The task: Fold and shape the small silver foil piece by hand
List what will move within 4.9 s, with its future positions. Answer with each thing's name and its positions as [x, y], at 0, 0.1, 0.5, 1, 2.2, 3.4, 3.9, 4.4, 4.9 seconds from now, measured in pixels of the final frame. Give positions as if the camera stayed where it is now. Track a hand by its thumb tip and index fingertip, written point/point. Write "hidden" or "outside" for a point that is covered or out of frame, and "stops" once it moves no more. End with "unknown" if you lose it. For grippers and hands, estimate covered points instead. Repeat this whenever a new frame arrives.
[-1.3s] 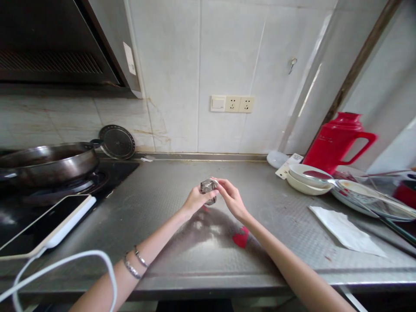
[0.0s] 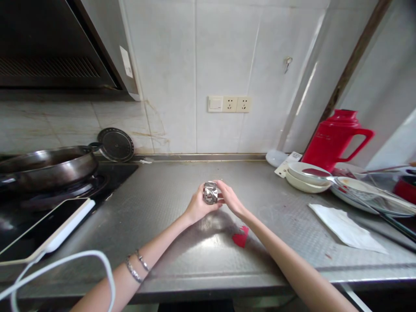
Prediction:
left hand: [222, 205]/[212, 184] [222, 205]/[213, 184] [222, 205]/[211, 186] [220, 202]/[209, 186] [219, 203]/[208, 185] [222, 207]/[212, 188] stops
right hand: [217, 183]/[209, 183] [218, 182]/[210, 183] [218, 183]/[212, 182] [218, 187]/[211, 184] [219, 189]/[211, 186] [221, 184]/[214, 185] [217, 190]/[207, 189] [222, 182]/[215, 179] [214, 194]/[204, 191]

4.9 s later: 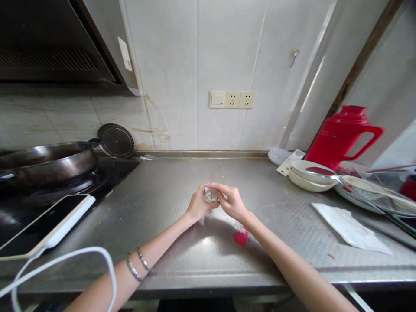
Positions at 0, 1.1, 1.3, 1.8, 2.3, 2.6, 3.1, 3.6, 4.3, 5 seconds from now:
small shiny faceted glass cup: [211, 194] [207, 189] [208, 190] [205, 188] [206, 188] [207, 188] [209, 192] [207, 190] [208, 191] [214, 190]
small thin white wipe: hidden [220, 174] [212, 182] [214, 184] [212, 186] [216, 185] hidden hidden hidden hidden
left hand: [220, 202]/[214, 189] [218, 194]/[210, 190] [220, 195]/[212, 192] [216, 191]/[211, 189] [218, 193]/[213, 190] [219, 194]/[211, 189] [221, 202]/[212, 187] [217, 199]/[210, 188] [219, 193]/[215, 191] [223, 210]/[206, 176]
right hand: [215, 192]/[205, 189] [227, 180]/[219, 176] [221, 184]/[213, 181] [220, 185]/[213, 182] [218, 190]/[210, 186] [223, 184]/[217, 183] [216, 193]/[204, 189] [214, 194]/[203, 194] [215, 204]/[209, 178] [213, 196]/[208, 185]

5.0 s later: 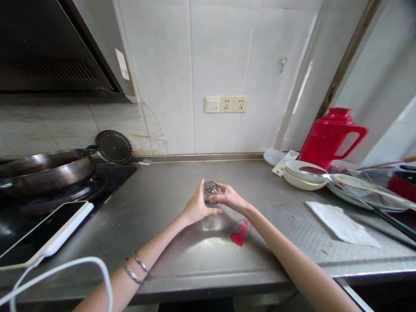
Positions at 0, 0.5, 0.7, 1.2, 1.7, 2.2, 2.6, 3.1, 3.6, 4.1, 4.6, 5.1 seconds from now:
left hand: [220, 212]/[203, 179] [218, 204]/[206, 185] [219, 204]/[206, 185] [220, 206]/[208, 188] [218, 205]/[207, 187] [220, 209]/[211, 188] [218, 204]/[207, 187] [216, 206]/[209, 190] [219, 202]/[210, 191] [216, 197]/[212, 194] [218, 200]/[216, 197] [215, 197]/[211, 192]
right hand: [210, 198]/[205, 188] [213, 187]/[207, 187] [214, 188]/[211, 185] [216, 189]/[208, 186] [217, 191]/[207, 187] [215, 193]/[204, 190] [220, 186]/[211, 185] [211, 203]/[199, 200] [218, 185]/[211, 183] [214, 191]/[206, 190] [215, 194]/[203, 190] [213, 193]/[204, 194]

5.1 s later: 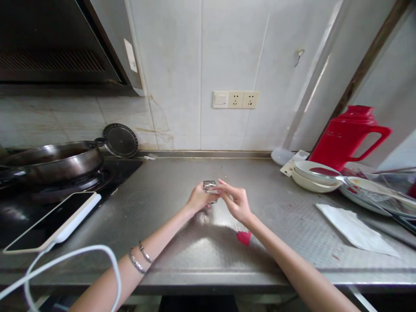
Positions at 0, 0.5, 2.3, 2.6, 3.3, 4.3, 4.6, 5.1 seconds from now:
left hand: [221, 194]/[217, 189] [221, 201]/[217, 195] [221, 202]/[212, 183] [219, 199]/[209, 184] [221, 202]/[211, 185] [219, 206]/[214, 183] [218, 206]/[215, 183] [221, 206]/[217, 187]
right hand: [220, 190]/[211, 191] [218, 195]/[207, 192] [215, 187]/[209, 187] [218, 184]/[214, 191] [221, 184]/[215, 181] [222, 186]/[213, 179] [221, 195]/[207, 189] [217, 195]/[206, 191]

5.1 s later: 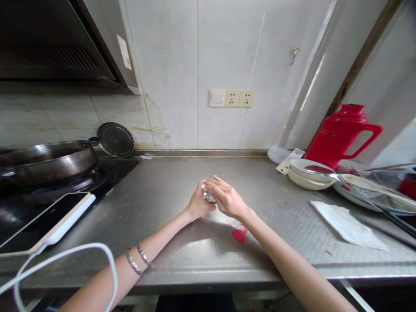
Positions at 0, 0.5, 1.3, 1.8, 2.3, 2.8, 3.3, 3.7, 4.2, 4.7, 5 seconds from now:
small shiny faceted glass cup: [209, 193] [210, 192] [206, 185] [203, 181] [205, 182] [207, 186] [211, 190] [210, 189] [210, 188] [211, 185] [209, 184]
small thin white wipe: hidden [207, 183] hidden hidden hidden hidden hidden hidden [213, 176] [210, 171] [207, 174]
left hand: [217, 205]/[213, 186] [220, 203]/[215, 184] [220, 199]/[213, 185] [214, 189]/[213, 183] [217, 192]/[215, 186] [220, 196]/[218, 188] [221, 202]/[218, 190] [222, 199]/[219, 190] [214, 182]/[216, 186] [207, 171]/[221, 181] [205, 172]/[217, 179]
right hand: [213, 194]/[202, 190] [217, 191]/[206, 185] [214, 197]/[202, 192] [218, 188]/[209, 182] [218, 192]/[208, 185] [217, 193]/[208, 186] [218, 189]/[210, 184] [218, 189]/[208, 184] [218, 179]/[213, 177] [215, 181]/[209, 172] [214, 185]/[206, 175]

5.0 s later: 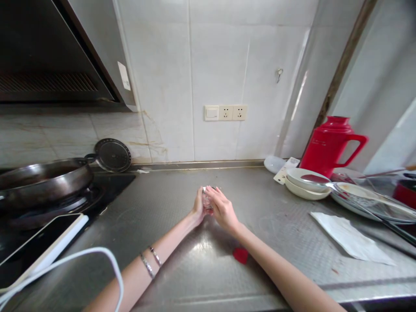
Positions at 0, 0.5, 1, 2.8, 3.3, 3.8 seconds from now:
small thin white wipe: [205, 189] [199, 199] [203, 202] hidden [201, 205] [203, 204]
right hand: [212, 200]/[203, 191] [210, 210]/[197, 205] [216, 210]/[203, 206] [215, 208]/[204, 204] [213, 215]/[201, 213] [217, 213]/[204, 210]

